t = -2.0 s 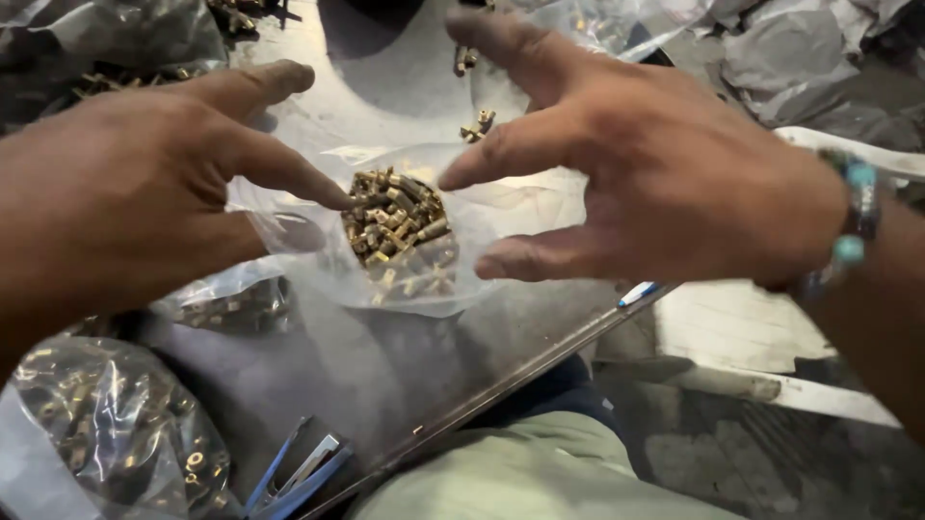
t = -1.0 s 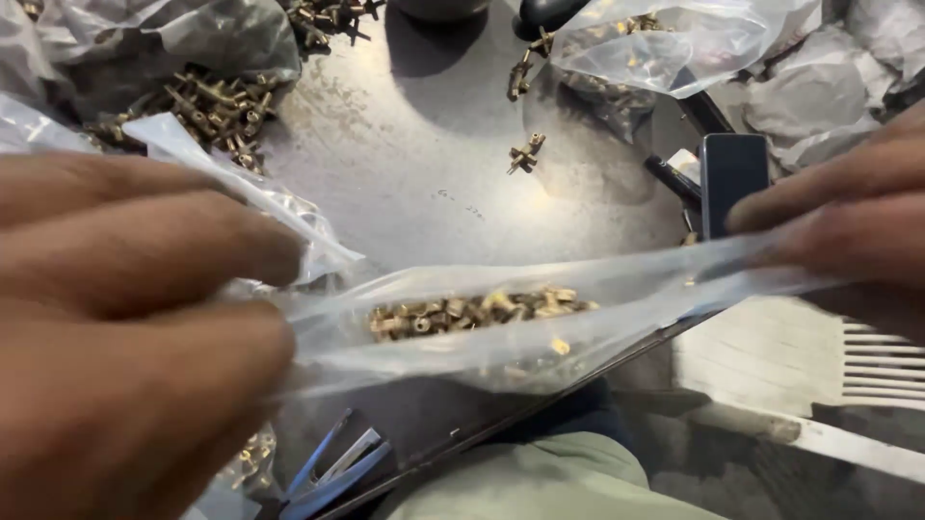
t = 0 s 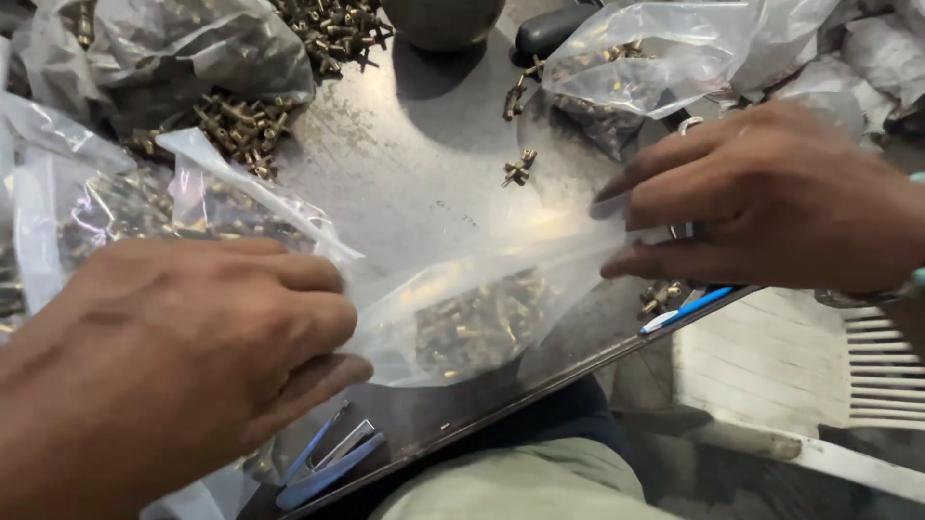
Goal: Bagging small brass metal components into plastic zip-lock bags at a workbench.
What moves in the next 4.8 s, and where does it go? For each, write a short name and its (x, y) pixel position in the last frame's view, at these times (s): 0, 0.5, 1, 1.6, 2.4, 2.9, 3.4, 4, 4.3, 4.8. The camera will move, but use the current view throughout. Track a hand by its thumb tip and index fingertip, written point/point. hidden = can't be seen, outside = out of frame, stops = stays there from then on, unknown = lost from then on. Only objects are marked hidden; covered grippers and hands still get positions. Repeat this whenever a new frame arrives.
clear plastic bag of brass parts: (480, 318) (489, 332) (490, 365) (496, 346) (511, 333) (495, 346) (492, 347) (491, 350) (493, 353) (493, 358)
left hand: (346, 371)/(302, 359) (369, 353)/(381, 329) (333, 443)/(338, 419) (364, 367)/(385, 355) (398, 409)/(416, 380) (344, 299)/(361, 288) (382, 356)/(389, 284) (398, 380)/(411, 300) (402, 363)/(407, 293) (393, 360)/(376, 348)
right hand: (648, 278)/(657, 240) (604, 295)/(588, 254) (690, 376)/(670, 359) (635, 311)/(593, 300) (714, 280)/(675, 279) (668, 273)/(646, 269) (638, 319)/(612, 258) (625, 316)/(597, 256) (618, 318)/(590, 271) (639, 329)/(641, 313)

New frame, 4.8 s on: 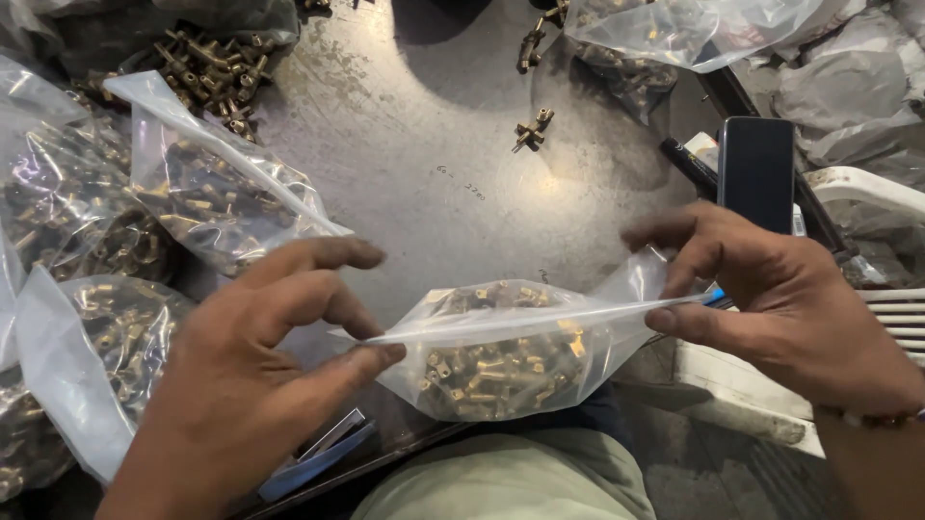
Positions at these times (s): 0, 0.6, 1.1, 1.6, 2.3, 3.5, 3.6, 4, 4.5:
clear plastic bag of brass parts: (503, 351) (501, 368) (499, 366) (505, 363) (520, 362) (480, 347) (467, 343) stops
blue stapler: (321, 455) (321, 455) (321, 455) (321, 455) (321, 455) (321, 455) (321, 455) (358, 419) (352, 402)
left hand: (394, 350)/(376, 335) (419, 385)/(431, 378) (401, 354)/(418, 336) (382, 357)/(404, 346) (460, 406)/(452, 379) (397, 347)/(401, 323) (390, 350)/(389, 315) (360, 433)/(337, 383) (363, 426)/(343, 354)
right hand: (661, 327)/(664, 310) (568, 366)/(585, 359) (576, 310)/(551, 310) (571, 322)/(561, 320) (575, 323)/(568, 327) (499, 335)/(496, 321) (484, 334)/(490, 322) (483, 335)/(485, 325) (487, 340)/(494, 326)

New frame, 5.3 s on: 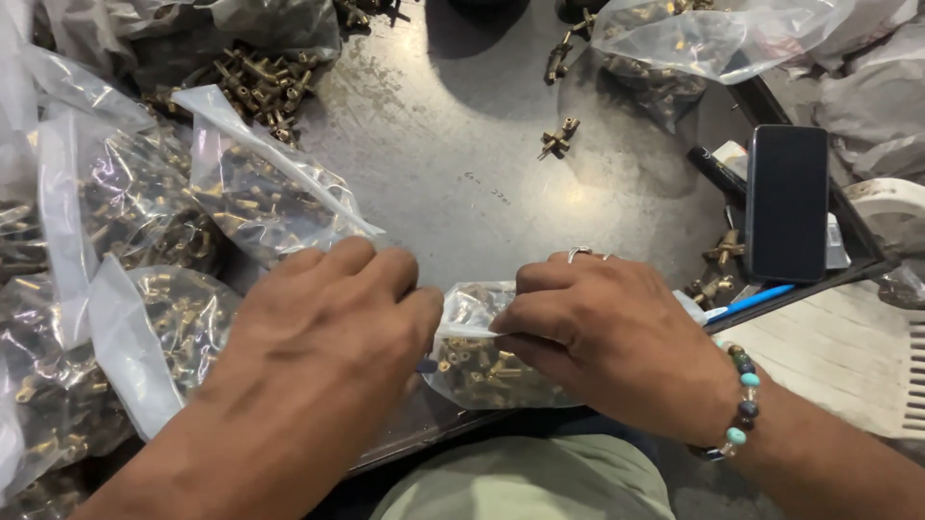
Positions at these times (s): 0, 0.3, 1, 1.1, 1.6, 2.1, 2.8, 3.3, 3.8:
clear plastic bag of brass parts: (494, 354) (499, 354) (564, 354) (566, 353) (601, 353) (456, 335) (526, 361) (522, 330) (522, 264)
blue stapler: (425, 361) hidden hidden hidden hidden hidden (304, 354) stops
left hand: (404, 372)/(415, 316) (422, 347)/(424, 344) (502, 349)/(512, 340) (496, 353)/(507, 335) (565, 346)/(570, 340) (617, 375)/(621, 332) (370, 342)/(296, 299) (428, 373)/(362, 246) (470, 282)/(364, 194)
right hand: (507, 350)/(507, 333) (524, 354)/(524, 332) (597, 350)/(594, 313) (618, 345)/(617, 309) (636, 339)/(632, 313) (673, 335)/(675, 310) (567, 436)/(573, 272) (552, 366)/(564, 248) (578, 260)/(581, 256)

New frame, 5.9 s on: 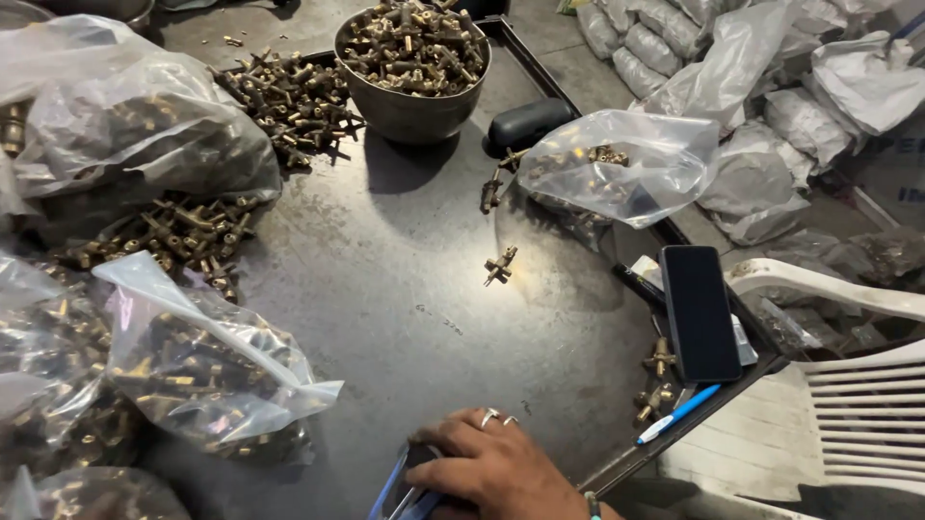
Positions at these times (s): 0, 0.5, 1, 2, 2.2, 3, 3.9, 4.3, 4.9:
clear plastic bag of brass parts: (607, 173) (576, 172) (562, 304) (590, 433) (572, 411) outside (491, 506) (471, 406) (513, 470)
blue stapler: (402, 488) outside stops
right hand: (437, 513)/(417, 471) (582, 209)/(591, 191) (586, 468)/(600, 462) (652, 508)/(642, 481) (708, 455)/(704, 431) outside (720, 434)/(710, 416) (569, 247)/(591, 233) (721, 420)/(720, 374)

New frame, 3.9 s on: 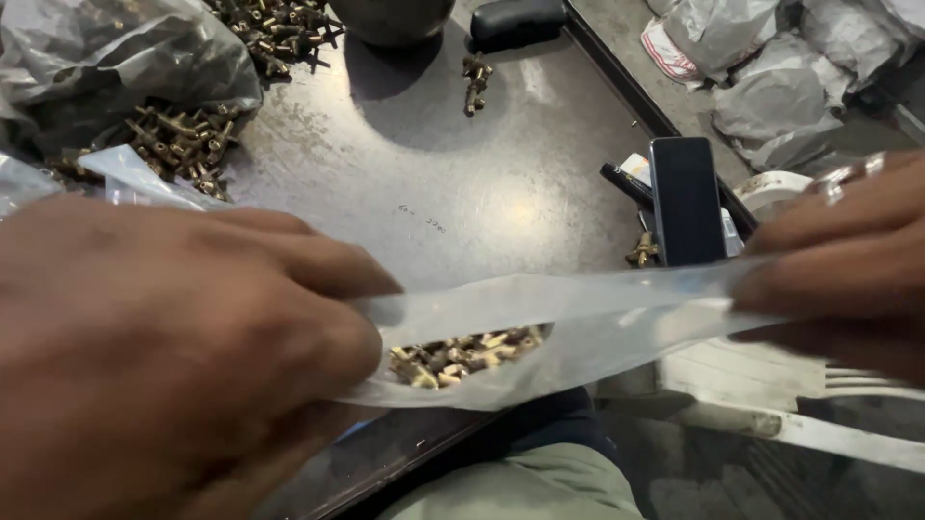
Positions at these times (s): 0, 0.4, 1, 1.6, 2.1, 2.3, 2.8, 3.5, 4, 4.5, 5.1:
clear plastic bag of brass parts: (477, 344) (463, 281) (499, 308) (480, 297) (477, 288) (475, 297) (487, 290) (458, 283) stops
left hand: (351, 394)/(331, 393) (344, 174)/(326, 159) (375, 307)/(348, 303) (362, 261)/(362, 251) (354, 257)/(373, 254) (330, 299)/(356, 285) (337, 303)/(367, 289) (330, 302)/(336, 282) (330, 336)/(345, 295) (358, 339)/(362, 279) (349, 322)/(359, 279)
right hand: (707, 302)/(699, 288) (566, 124)/(590, 111) (709, 277)/(711, 232) (679, 262)/(663, 242) (650, 258)/(651, 251) (657, 282)/(654, 260) (644, 288)/(620, 282) (621, 264)/(624, 258) (604, 279)/(576, 249) (583, 284)/(558, 233) (580, 280)/(559, 233)

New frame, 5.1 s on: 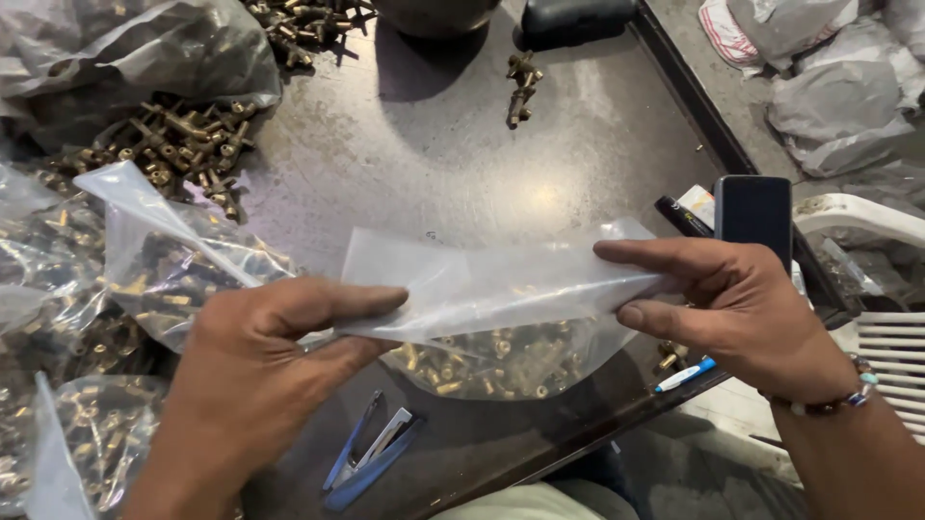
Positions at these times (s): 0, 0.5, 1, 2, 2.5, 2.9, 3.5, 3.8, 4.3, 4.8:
clear plastic bag of brass parts: (503, 325) (497, 336) (497, 343) (510, 343) (520, 338) (457, 348) (455, 342) (462, 342) (473, 338) (527, 332)
blue stapler: (370, 452) (370, 452) (370, 452) (370, 452) (370, 452) (370, 452) (344, 436) (391, 381) (447, 356) (501, 332)
left hand: (378, 349)/(389, 301) (408, 377)/(401, 324) (440, 362)/(458, 313) (425, 340)/(408, 309) (466, 375)/(455, 365) (340, 407)/(333, 349) (389, 459)/(345, 373) (393, 425)/(385, 327) (366, 380)/(370, 359) (443, 378)/(459, 339)
right hand: (631, 314)/(611, 258) (659, 318)/(656, 300) (537, 355)/(534, 318) (562, 312)/(562, 298) (555, 329)/(551, 308) (489, 360)/(494, 341) (492, 359)/(486, 338) (488, 355)/(485, 336) (518, 363)/(518, 340) (575, 339)/(570, 316)

